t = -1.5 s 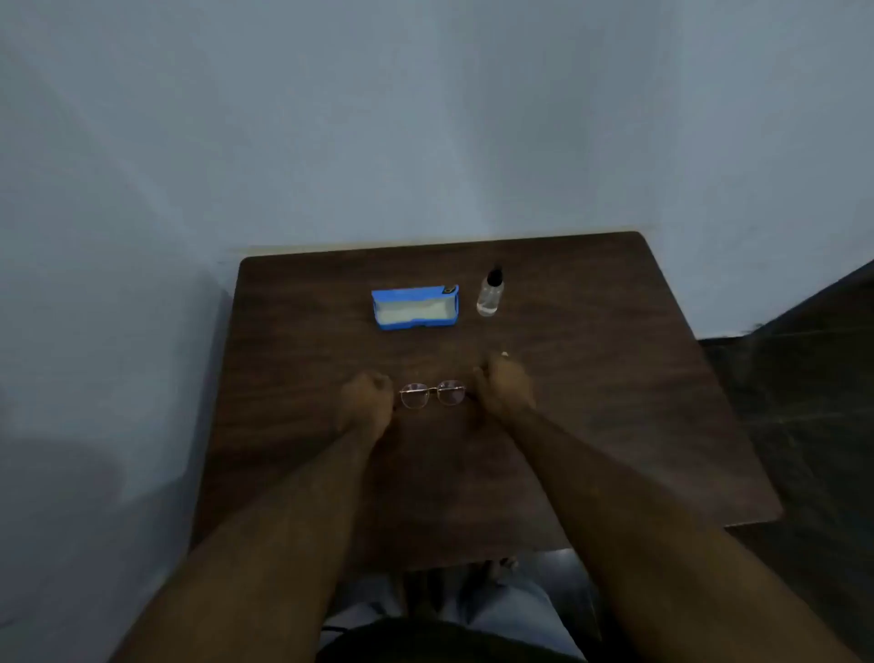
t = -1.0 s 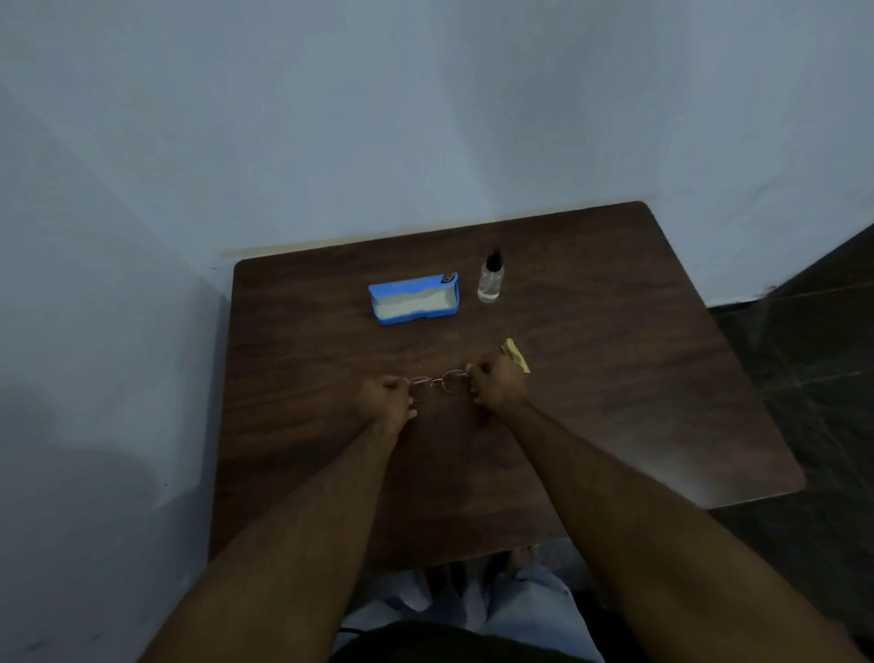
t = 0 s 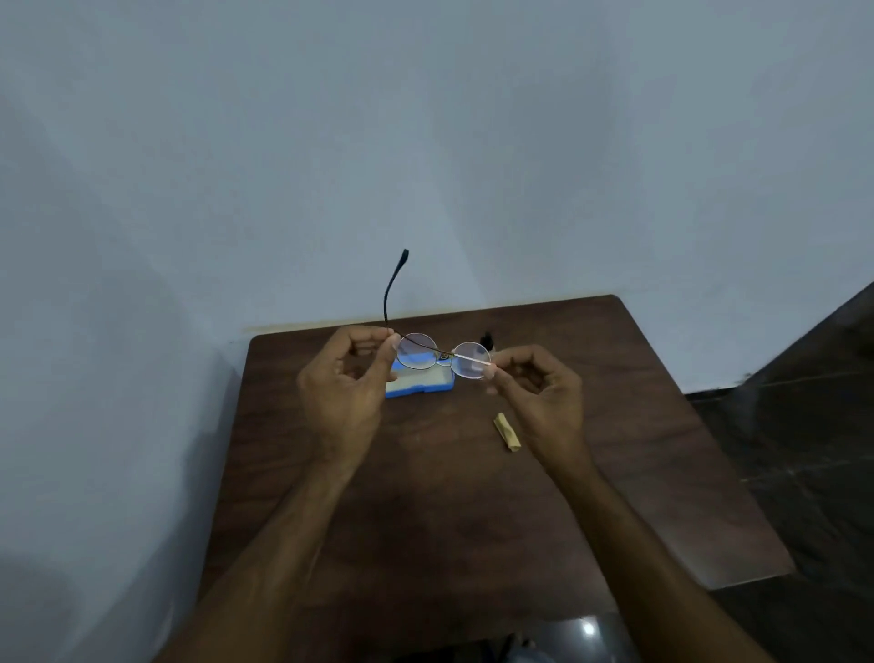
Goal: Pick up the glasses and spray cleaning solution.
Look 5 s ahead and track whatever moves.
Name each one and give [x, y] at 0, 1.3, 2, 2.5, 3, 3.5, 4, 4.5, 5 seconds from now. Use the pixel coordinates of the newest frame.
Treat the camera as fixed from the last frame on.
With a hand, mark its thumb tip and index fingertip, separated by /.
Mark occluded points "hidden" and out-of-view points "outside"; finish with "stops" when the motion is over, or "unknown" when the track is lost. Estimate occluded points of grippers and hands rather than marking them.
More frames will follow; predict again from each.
round metal-frame glasses: [444, 355] [434, 370] [441, 380] [440, 362] [413, 353] [411, 360] [390, 367] [382, 380] [377, 382]
clear spray bottle with black nozzle: [485, 351] [485, 351] [485, 351] [483, 353] [496, 330] [437, 366] [406, 394] [380, 404] [419, 405]
left hand: [387, 337]/[383, 335] [364, 374]/[378, 356] [396, 385]/[400, 382] [397, 371]/[401, 367] [372, 367]/[375, 362] [370, 363]/[374, 360] [352, 374]/[356, 371] [343, 386]/[349, 381] [334, 389]/[335, 384]
right hand: [489, 371]/[496, 365] [489, 361]/[492, 358] [514, 363]/[521, 349] [478, 364]/[491, 323] [493, 334]/[505, 315] [434, 392]/[422, 315] [403, 417]/[388, 356] [368, 413]/[365, 365] [417, 423]/[408, 360]

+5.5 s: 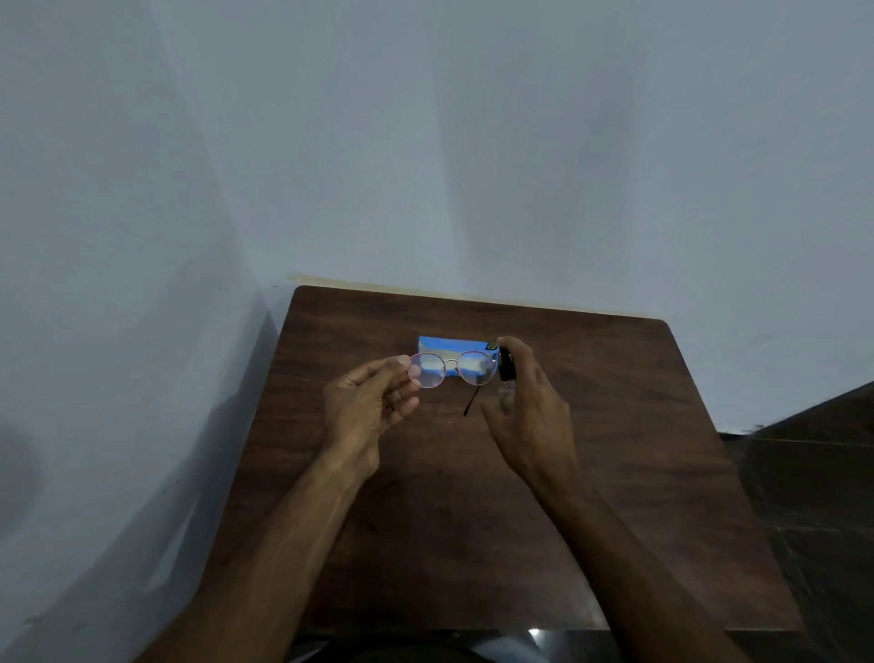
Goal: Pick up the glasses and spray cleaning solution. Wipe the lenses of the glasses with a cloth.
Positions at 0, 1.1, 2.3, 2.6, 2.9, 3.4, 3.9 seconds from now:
round metal-frame glasses: [452, 366] [458, 391] [471, 398] [470, 402] [470, 395] [468, 392] [491, 395]
clear spray bottle with black nozzle: [507, 388] [593, 409] stops
small yellow cloth: [541, 433] [541, 433] [541, 433] [535, 430] [517, 431] [534, 420] [497, 393]
left hand: [409, 362]/[409, 357] [413, 389]/[417, 384] [428, 396]/[430, 390] [425, 399]/[429, 394] [427, 394]/[428, 388] [426, 394]/[425, 388] [448, 396]/[450, 389]
right hand: [496, 402]/[500, 343] [576, 405]/[596, 394] [551, 439]/[551, 439] [538, 427]/[539, 427] [517, 438]/[521, 424] [533, 428]/[537, 414] [494, 397]/[492, 382]

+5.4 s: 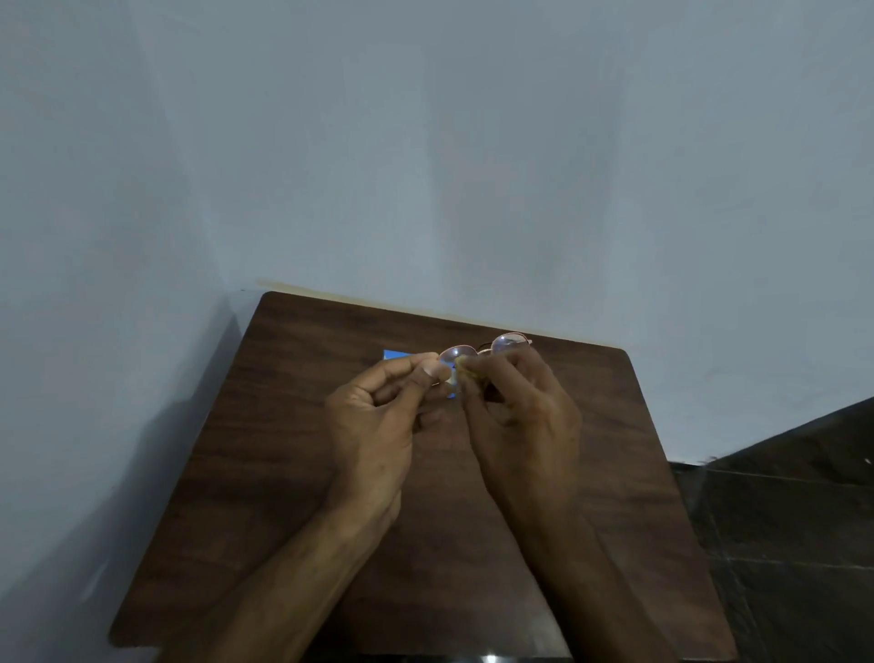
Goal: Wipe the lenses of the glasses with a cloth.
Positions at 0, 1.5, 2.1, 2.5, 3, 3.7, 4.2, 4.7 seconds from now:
round metal-frame glasses: [483, 354] [471, 372] [487, 358] [480, 363] [486, 356] [477, 359] [475, 338] [475, 326]
small yellow cloth: [467, 365] [476, 365] [461, 377] [490, 344] [511, 348] [503, 349] [459, 350] [436, 356]
right hand: [470, 374]/[465, 371] [488, 371]/[481, 367] [475, 387]/[474, 393] [504, 359]/[501, 353] [519, 359]/[518, 349] [512, 368]/[505, 364] [480, 365]/[475, 355] [447, 369]/[444, 362]

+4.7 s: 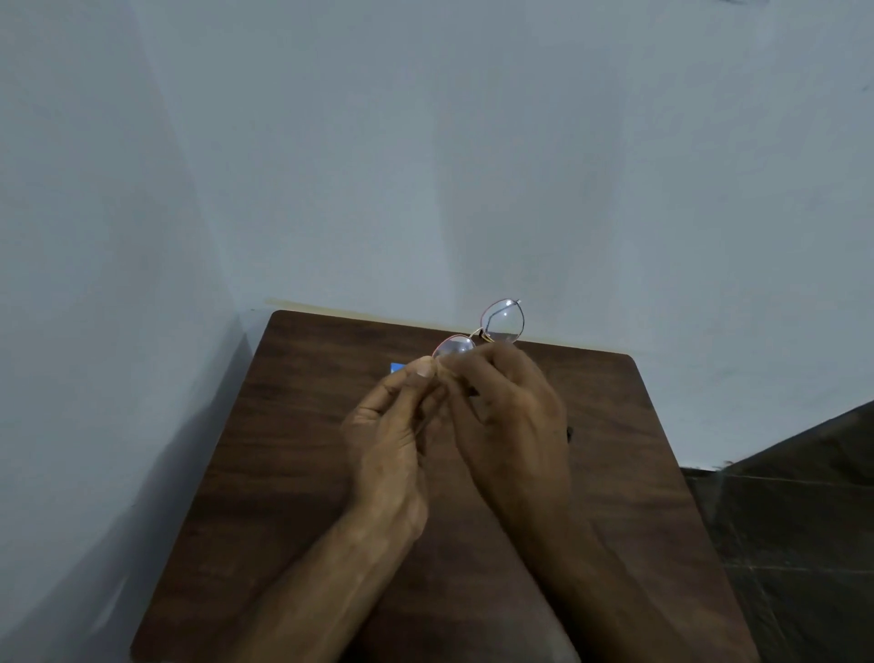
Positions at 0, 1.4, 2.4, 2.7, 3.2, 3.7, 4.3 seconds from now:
round metal-frame glasses: [478, 336] [476, 339] [480, 337] [492, 339] [538, 319] [568, 303] [586, 300]
small yellow cloth: [441, 366] [499, 310] [507, 322] [526, 311] [579, 296] [599, 305] [629, 292]
left hand: [428, 375]/[435, 362] [432, 359]/[435, 345] [423, 359]/[431, 346] [432, 358]/[438, 345] [472, 329]/[476, 317] [507, 323]/[516, 309] [534, 328]/[532, 314]
right hand: [452, 378]/[449, 372] [515, 322]/[511, 308] [523, 334]/[517, 329] [544, 326]/[531, 313] [594, 307]/[586, 293] [616, 319]/[607, 303] [641, 304]/[637, 286]

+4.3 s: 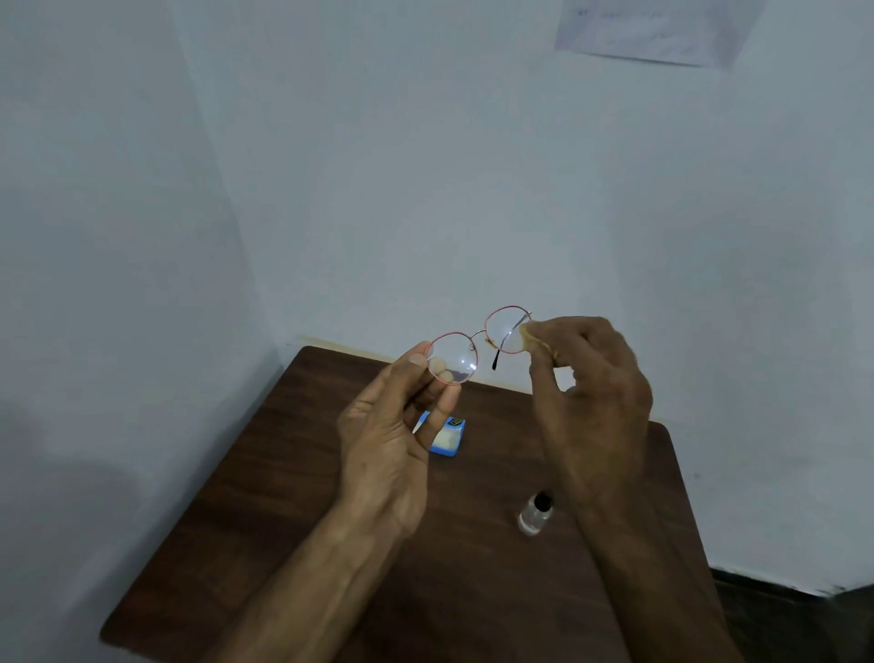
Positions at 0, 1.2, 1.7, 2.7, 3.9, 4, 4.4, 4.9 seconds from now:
round metal-frame glasses: [481, 340] [487, 352] [430, 347] [317, 304] [328, 305] [337, 305] [341, 307] [349, 298]
small yellow cloth: [530, 336] [474, 355] [454, 316] [357, 296] [277, 342] [291, 329] [324, 308] [293, 325]
left hand: [421, 363]/[429, 351] [448, 394]/[453, 377] [375, 380]/[378, 357] [265, 338]/[275, 321] [277, 342]/[291, 327] [285, 345]/[298, 329] [292, 350]/[303, 334] [301, 342]/[309, 325]
right hand: [544, 349]/[537, 331] [492, 368]/[484, 351] [474, 321]/[462, 309] [367, 308]/[360, 299] [282, 355]/[286, 344] [302, 337]/[307, 332] [340, 318]/[329, 313] [311, 330]/[299, 334]

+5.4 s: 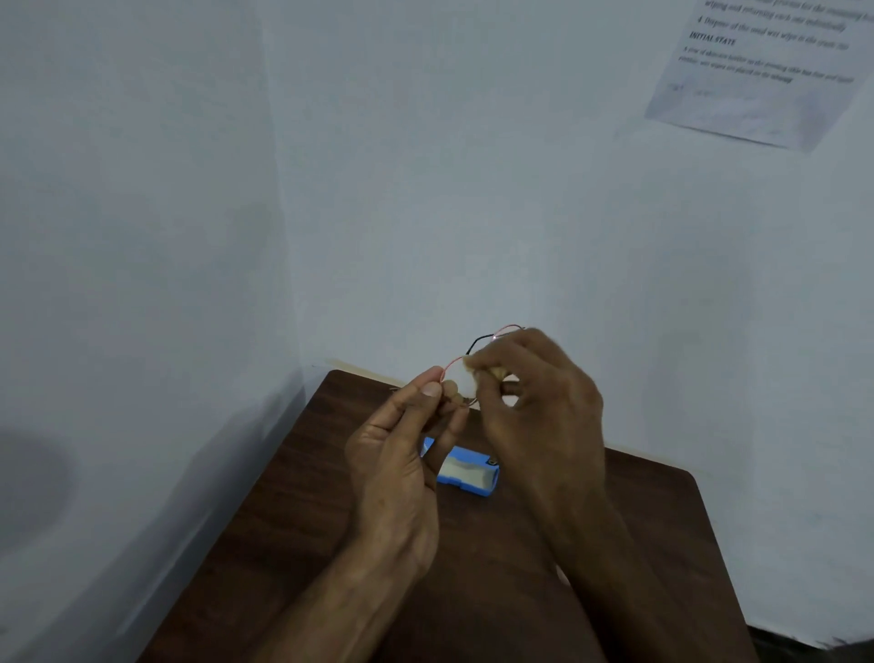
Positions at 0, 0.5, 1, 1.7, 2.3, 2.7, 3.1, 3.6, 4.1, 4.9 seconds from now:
round metal-frame glasses: [482, 355] [487, 357] [498, 370] [495, 372] [496, 378] [492, 378] [497, 369] [488, 368] [481, 390] [519, 499]
small yellow cloth: [474, 366] [478, 379] [503, 357] [524, 354] [519, 351] [527, 360] [482, 385] [488, 384] [512, 439] [509, 581]
left hand: [436, 397]/[438, 376] [443, 392]/[441, 372] [450, 401]/[451, 381] [442, 404]/[442, 385] [444, 407]/[444, 389] [440, 407]/[439, 389] [445, 404]/[445, 386] [439, 406]/[438, 387] [435, 419]/[434, 402] [474, 513]/[454, 488]
right hand: [484, 372]/[475, 368] [489, 386]/[480, 386] [527, 376]/[511, 365] [540, 366]/[530, 357] [533, 369]/[523, 355] [539, 372]/[531, 361] [497, 399]/[484, 389] [491, 390]/[482, 380] [515, 443]/[512, 428] [515, 536]/[512, 531]

